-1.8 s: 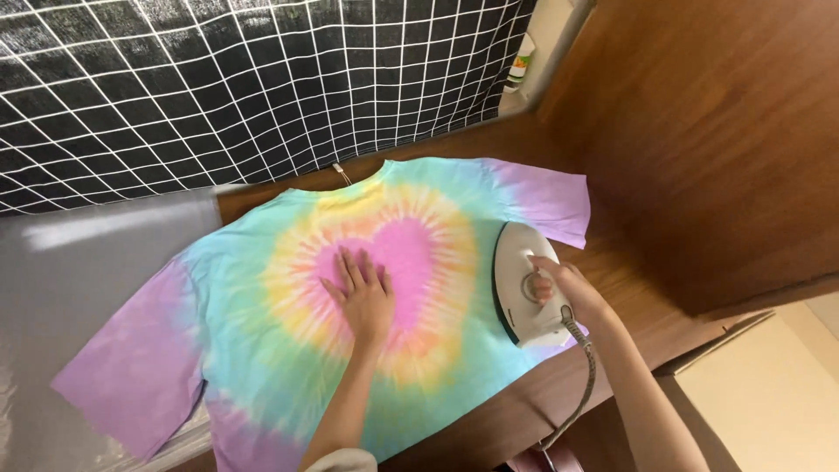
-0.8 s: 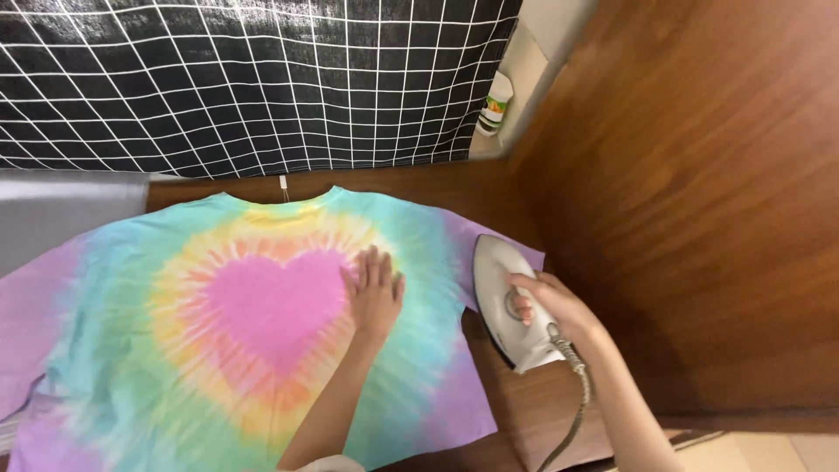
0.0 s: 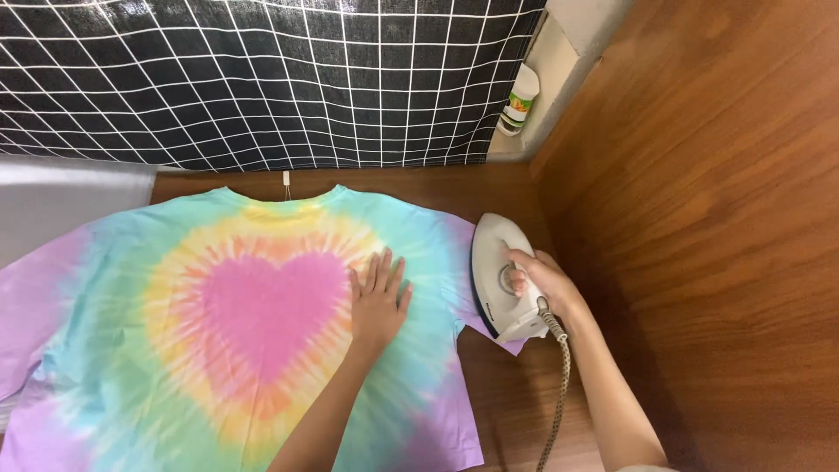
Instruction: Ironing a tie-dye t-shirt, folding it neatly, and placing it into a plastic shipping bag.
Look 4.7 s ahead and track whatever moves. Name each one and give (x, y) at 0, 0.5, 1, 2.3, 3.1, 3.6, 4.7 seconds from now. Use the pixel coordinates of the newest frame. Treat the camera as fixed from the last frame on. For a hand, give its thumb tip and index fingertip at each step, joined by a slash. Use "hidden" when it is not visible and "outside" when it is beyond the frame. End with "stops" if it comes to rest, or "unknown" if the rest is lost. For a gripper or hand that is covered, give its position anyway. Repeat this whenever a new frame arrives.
white corded iron: (506, 279) (528, 281) (483, 266) (485, 289) (527, 329) (430, 423) (146, 468)
left hand: (411, 287)/(405, 260) (415, 282)/(403, 261) (442, 255)/(439, 234) (440, 257)/(439, 238) (440, 255)/(444, 255) (456, 399)/(435, 368) (150, 453)/(145, 447)
right hand: (504, 252)/(510, 262) (519, 255)/(527, 262) (479, 244)/(483, 251) (480, 267)/(485, 272) (509, 296)/(511, 303) (456, 355)/(411, 351) (335, 404)/(332, 374)

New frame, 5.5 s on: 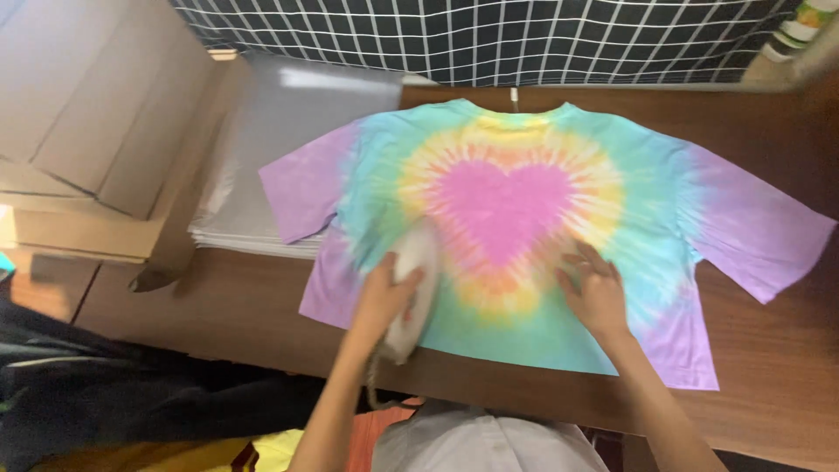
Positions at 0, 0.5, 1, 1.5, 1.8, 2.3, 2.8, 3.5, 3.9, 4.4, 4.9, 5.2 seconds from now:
white corded iron: (409, 291) (399, 283) (308, 278) (411, 240) (462, 229) (354, 211) (441, 200) (394, 174) (400, 169) (446, 150) (404, 144) (394, 151)
left hand: (421, 269)/(394, 256) (416, 258)/(389, 246) (301, 255)/(285, 251) (437, 206)/(412, 203) (483, 198)/(472, 204) (359, 177)/(342, 182) (465, 162)/(446, 169) (394, 139)/(383, 149) (414, 132)/(395, 143) (464, 115)/(451, 122) (414, 109)/(405, 122) (395, 113)/(384, 125)
right hand: (558, 275)/(565, 261) (493, 255)/(489, 229) (491, 254)/(488, 229) (511, 229)/(522, 211) (509, 228)/(515, 203) (506, 227)/(516, 209) (514, 191)/(522, 163) (509, 197)/(508, 181) (500, 169)/(501, 144) (495, 157)/(497, 134) stops

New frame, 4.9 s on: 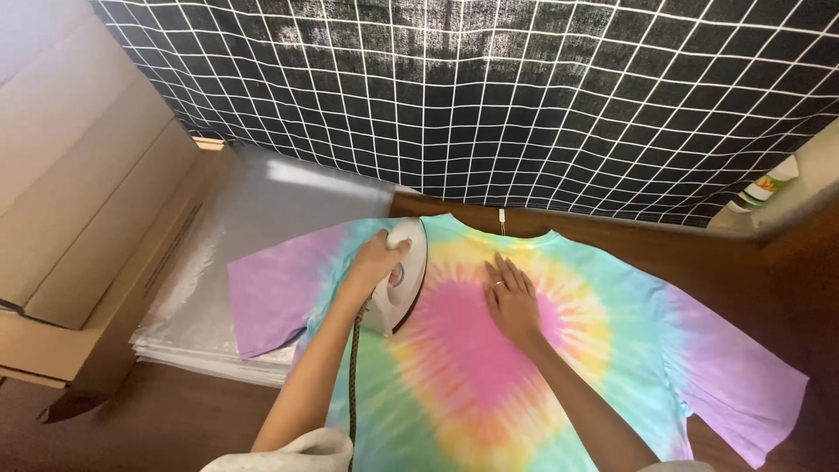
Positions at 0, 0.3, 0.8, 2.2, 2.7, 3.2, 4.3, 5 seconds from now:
white corded iron: (395, 275) (383, 280) (351, 297) (215, 301) (298, 278) (233, 289) (120, 398) (131, 421)
left hand: (409, 244)/(397, 249) (388, 245)/(374, 249) (354, 257)/(337, 260) (214, 268)/(200, 269) (308, 242)/(306, 246) (229, 254)/(221, 248) (117, 437)/(96, 441) (175, 470)/outside
right hand: (486, 291)/(486, 265) (486, 290)/(486, 266) (482, 292)/(483, 269) (363, 331)/(354, 308) (360, 331)/(354, 306) (362, 330)/(355, 306) (503, 395)/(494, 376) (600, 457)/(601, 440)

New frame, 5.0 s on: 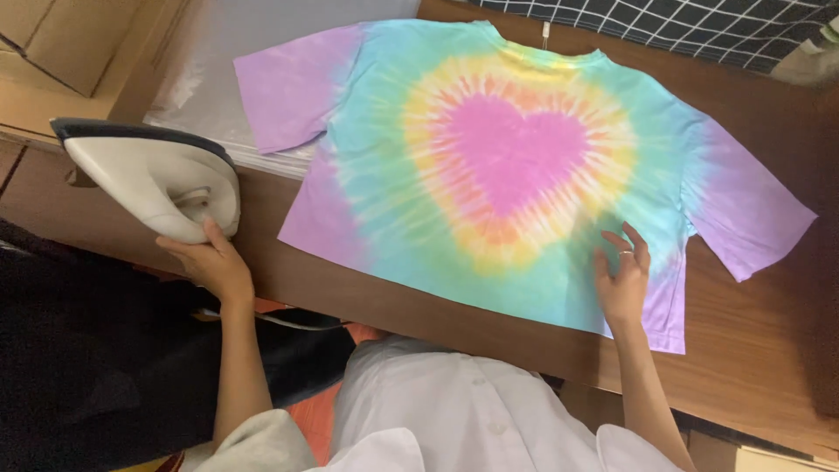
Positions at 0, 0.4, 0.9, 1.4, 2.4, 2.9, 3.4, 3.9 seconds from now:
tie-dye heart t-shirt: (509, 170) (509, 170) (508, 174) (512, 176) (509, 174) (509, 175) (518, 181) (553, 195)
left hand: (206, 228)/(159, 237) (286, 214)/(267, 216) (318, 211)/(309, 212) (328, 128)/(298, 126) (296, 99)/(295, 82) (414, 140)/(402, 111) (406, 171)/(394, 159) (494, 232)/(484, 230)
right hand: (598, 253)/(604, 238) (635, 292)/(667, 274) (658, 307)/(675, 328) (602, 235)/(620, 209) (509, 147)/(503, 143) (414, 94)/(427, 100) (483, 94)/(510, 89) (568, 160)/(600, 156)

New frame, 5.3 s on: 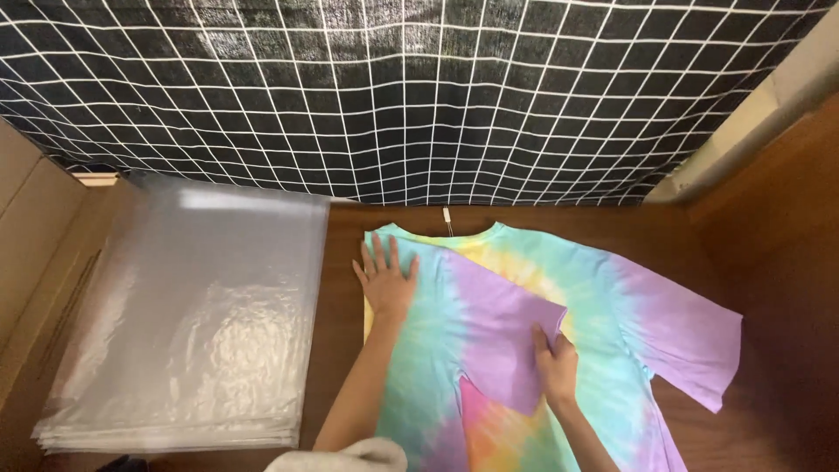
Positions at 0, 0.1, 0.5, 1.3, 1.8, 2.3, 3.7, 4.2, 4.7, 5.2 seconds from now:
tie-dye heart t-shirt: (511, 357) (510, 359) (508, 371) (505, 368) (504, 371) (508, 383) (483, 386) (461, 406) (459, 399) (455, 400)
left hand: (416, 258)/(390, 236) (404, 250)/(378, 231) (424, 304)/(406, 280) (425, 324)/(418, 300) (426, 324)/(417, 298) (538, 375)/(535, 367) (596, 407)/(597, 395) (492, 460)/(486, 443) (490, 453)/(481, 440) (469, 422)/(461, 417)
right hand: (536, 328)/(547, 356) (536, 328)/(546, 357) (498, 324)/(534, 301) (426, 313)/(436, 285) (430, 346)/(431, 311) (617, 443)/(650, 417) (688, 325)/(661, 308) (434, 374)/(447, 325) (499, 432)/(498, 402) (495, 440)/(501, 403)

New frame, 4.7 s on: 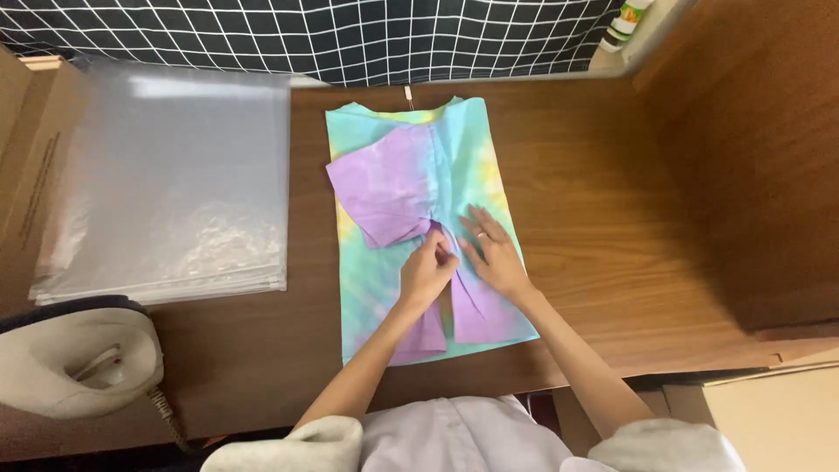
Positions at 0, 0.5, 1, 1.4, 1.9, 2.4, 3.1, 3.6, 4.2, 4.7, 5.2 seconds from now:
left hand: (454, 260)/(446, 253) (436, 244)/(428, 241) (372, 193)/(355, 182) (348, 176)/(322, 165) (346, 170)/(334, 169) (319, 179)/(314, 186) (341, 206)/(340, 216) (424, 157)/(403, 147) (433, 178)/(432, 163) (450, 182)/(437, 156) (441, 158)/(426, 134)
right hand: (460, 242)/(459, 218) (458, 257)/(462, 226) (446, 204)/(449, 187) (444, 199)/(449, 173) (444, 201)/(446, 176) (435, 186)/(436, 163) (454, 131)/(461, 109) (442, 197)/(442, 173) (478, 180)/(485, 179) (449, 188)/(463, 189) (451, 205)/(456, 176)

